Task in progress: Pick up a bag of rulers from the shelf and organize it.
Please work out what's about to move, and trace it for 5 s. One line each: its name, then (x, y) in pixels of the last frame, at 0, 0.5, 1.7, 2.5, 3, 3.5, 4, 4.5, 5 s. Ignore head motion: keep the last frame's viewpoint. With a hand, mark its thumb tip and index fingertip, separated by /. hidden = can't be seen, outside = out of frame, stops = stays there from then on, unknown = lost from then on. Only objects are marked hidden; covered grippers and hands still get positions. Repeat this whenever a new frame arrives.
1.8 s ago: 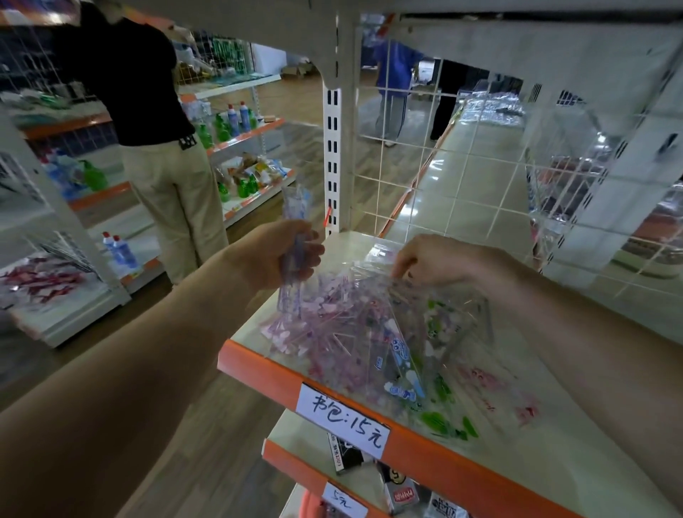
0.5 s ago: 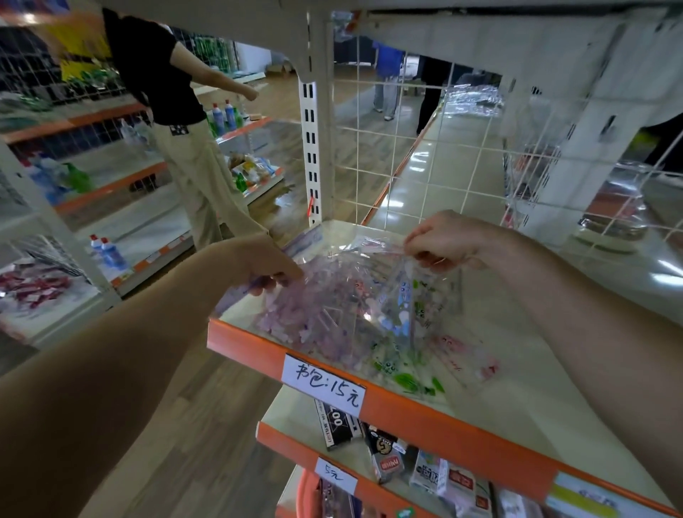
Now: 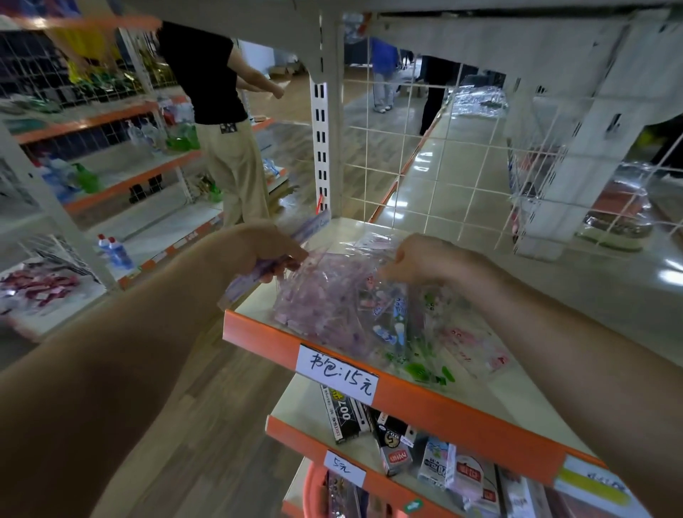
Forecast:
long straight rulers in clear sleeves: (275, 262) (261, 261) (282, 231) (328, 245) (356, 253) (498, 270) outside outside outside
left hand: (302, 260)/(295, 263) (290, 255)/(290, 257) (311, 233)/(308, 238) (395, 282)/(353, 237) (360, 256)/(352, 260) (505, 253)/(516, 270) outside outside (464, 266)/(443, 261)
right hand: (374, 270)/(402, 274) (366, 295)/(385, 265) (426, 277)/(421, 282) (441, 316)/(418, 320) (416, 328)/(441, 341) (466, 285)/(466, 261) outside outside (534, 308)/(526, 277)

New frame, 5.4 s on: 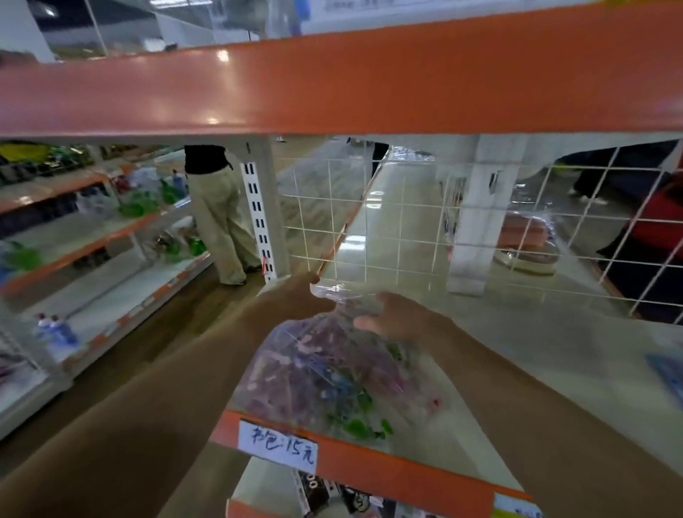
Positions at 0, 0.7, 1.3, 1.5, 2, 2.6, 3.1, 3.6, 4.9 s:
pile of patterned plastic rulers: (326, 368) (312, 373) (311, 377) (309, 378) (308, 379) (306, 383) (305, 381) (308, 378) (307, 373)
clear set square with red print: (411, 387) (411, 387) (426, 398) (433, 373) (430, 370) (438, 373) (438, 373) (419, 336) hidden
left hand: (335, 305)/(316, 278) (307, 320)/(303, 296) (341, 342)/(310, 300) (339, 359)/(316, 311) (328, 364)/(322, 312) (328, 330)/(326, 306) (326, 349)/(327, 319) (319, 315)/(325, 321) (318, 369)/(299, 316)
right hand: (349, 322)/(371, 297) (331, 318)/(322, 320) (377, 393)/(389, 352) (399, 368)/(416, 357) (399, 347)/(406, 332) (373, 333)/(376, 337) (409, 391)/(424, 371) (397, 322)/(405, 332) (321, 401)/(324, 339)

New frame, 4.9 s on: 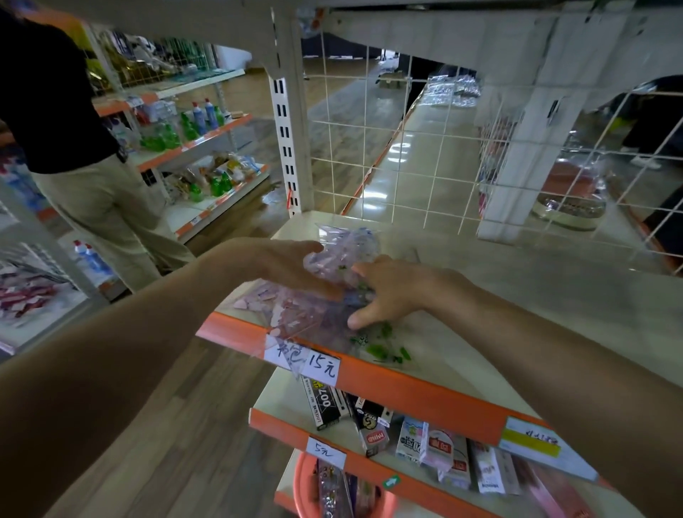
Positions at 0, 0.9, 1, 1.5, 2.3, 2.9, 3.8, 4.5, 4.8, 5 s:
pile of patterned plastic rulers: (331, 299) (340, 299) (337, 296) (329, 294) (336, 295) (325, 301) (323, 297) (343, 291) stops
left hand: (343, 294)/(324, 246) (317, 296)/(314, 255) (305, 285)/(308, 257) (298, 266)/(307, 252) (346, 310)/(313, 258) (302, 268)/(299, 263) (289, 247)/(298, 251) (304, 248)/(313, 248) (311, 261)/(299, 231) (319, 266)/(285, 242)
right hand: (344, 324)/(349, 270) (361, 297)/(359, 270) (363, 290)/(358, 265) (387, 230)/(385, 237) (362, 290)/(360, 263) (328, 277)/(320, 270) (331, 260)/(329, 263) (363, 214)/(358, 210) (388, 230)/(396, 213) (375, 265)/(389, 276)

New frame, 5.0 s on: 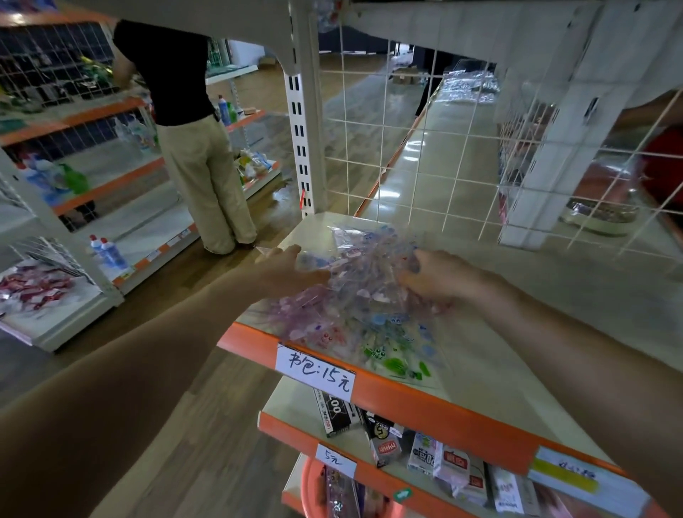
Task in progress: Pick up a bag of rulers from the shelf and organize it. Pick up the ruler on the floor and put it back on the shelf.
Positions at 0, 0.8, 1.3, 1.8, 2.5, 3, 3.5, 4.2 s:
pile of patterned plastic rulers: (357, 301) (350, 308) (362, 335) stops
left hand: (332, 271)/(297, 245) (349, 275)/(329, 238) (367, 421)/(344, 375) outside outside outside outside outside
right hand: (392, 272)/(406, 283) (349, 246)/(359, 248) (371, 400)/(382, 366) outside outside outside outside outside

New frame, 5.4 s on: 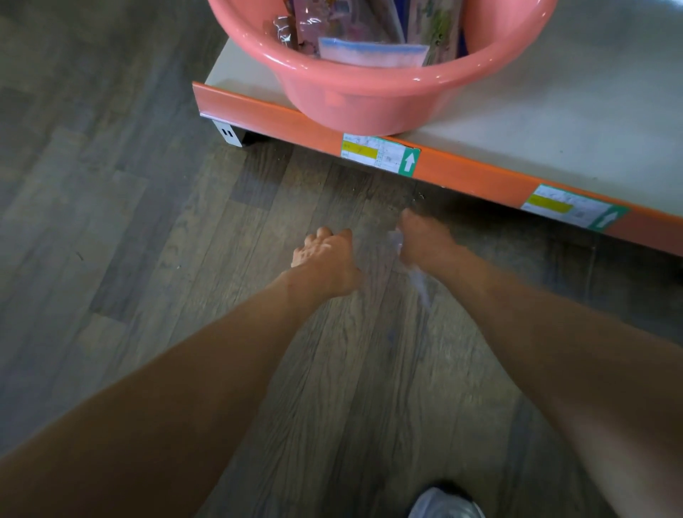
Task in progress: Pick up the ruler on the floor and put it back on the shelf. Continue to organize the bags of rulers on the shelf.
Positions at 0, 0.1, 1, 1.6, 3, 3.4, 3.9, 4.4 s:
right hand: (402, 242)/(402, 225) (392, 255)/(386, 235) unknown

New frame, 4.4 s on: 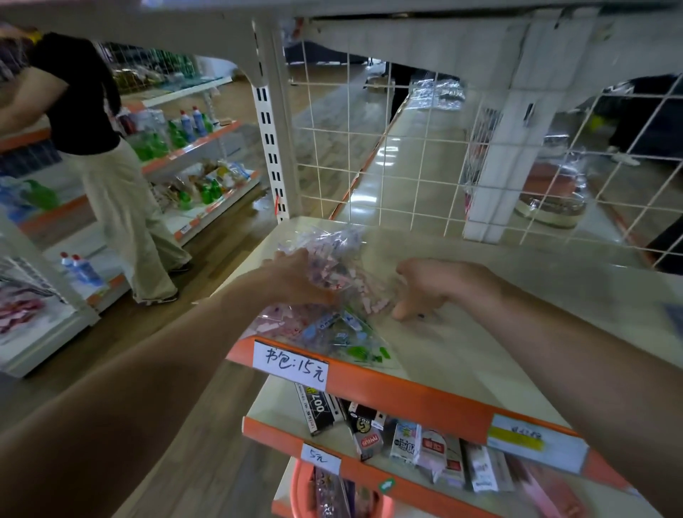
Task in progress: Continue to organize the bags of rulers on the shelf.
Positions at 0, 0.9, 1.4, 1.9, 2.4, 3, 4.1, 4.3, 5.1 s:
pink patterned set squares: hidden (361, 274) (378, 252) (369, 212) (307, 225) (261, 241) (235, 267) (242, 259) (235, 258)
left hand: (344, 302)/(309, 259) (272, 267)/(276, 270) (303, 260)/(297, 261) (306, 234)/(314, 235) (305, 216)/(316, 217) (268, 245)/(270, 241) (236, 265)/(237, 270) (250, 263)/(251, 267) (237, 253)/(244, 254)
right hand: (397, 314)/(407, 292) (369, 270)/(370, 273) (402, 233)/(401, 241) (412, 193)/(403, 197) (322, 221)/(328, 230) (355, 245)/(349, 239) (276, 333)/(280, 308) (298, 320)/(303, 308) (292, 303)/(282, 302)

